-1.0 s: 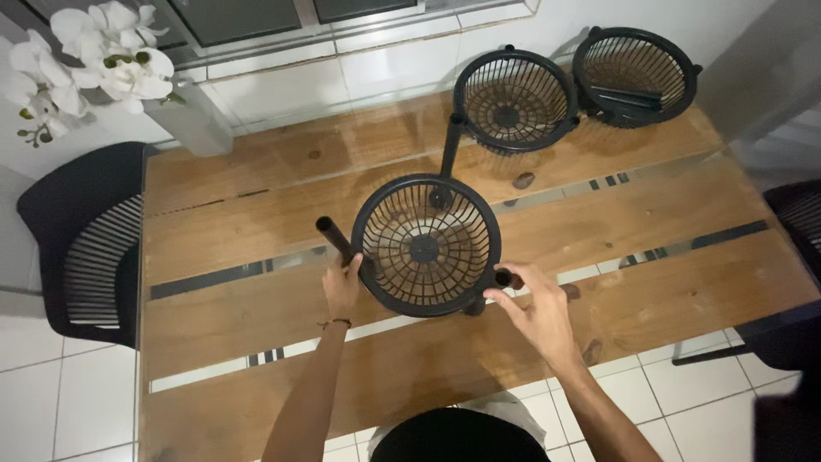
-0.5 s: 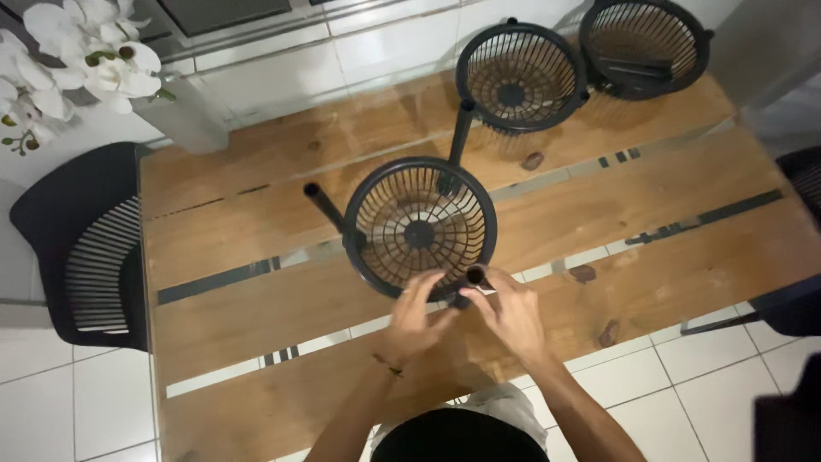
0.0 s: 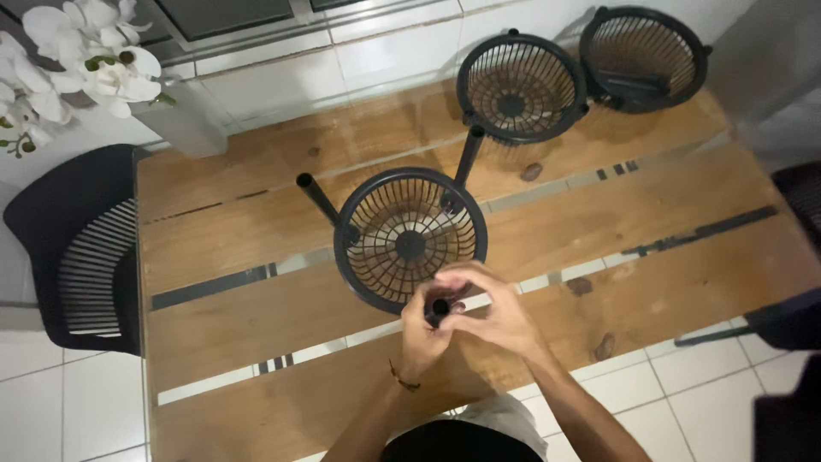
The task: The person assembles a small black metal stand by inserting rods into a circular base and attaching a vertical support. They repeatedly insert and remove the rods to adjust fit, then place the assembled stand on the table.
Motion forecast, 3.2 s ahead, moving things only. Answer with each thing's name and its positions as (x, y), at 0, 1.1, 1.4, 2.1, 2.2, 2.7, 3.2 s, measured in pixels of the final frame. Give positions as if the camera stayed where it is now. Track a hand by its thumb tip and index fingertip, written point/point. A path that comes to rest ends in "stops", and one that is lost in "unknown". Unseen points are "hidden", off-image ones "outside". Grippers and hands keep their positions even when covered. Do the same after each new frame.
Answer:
black round basket stand with three upright rods: (410, 241) (412, 245) (409, 218) (420, 208) (422, 207) (417, 206) (411, 205)
left hand: (455, 308)/(447, 291) (481, 326)/(459, 339) (429, 268)/(406, 280) (405, 232)/(391, 255) (405, 238)/(394, 257) (412, 234)/(394, 251) (409, 241)/(381, 261)
right hand: (439, 321)/(437, 279) (484, 132)/(480, 150) (498, 135)/(498, 153) (527, 156)/(542, 159) (528, 154)/(539, 160) (480, 135)/(493, 133) (380, 99)/(384, 84)

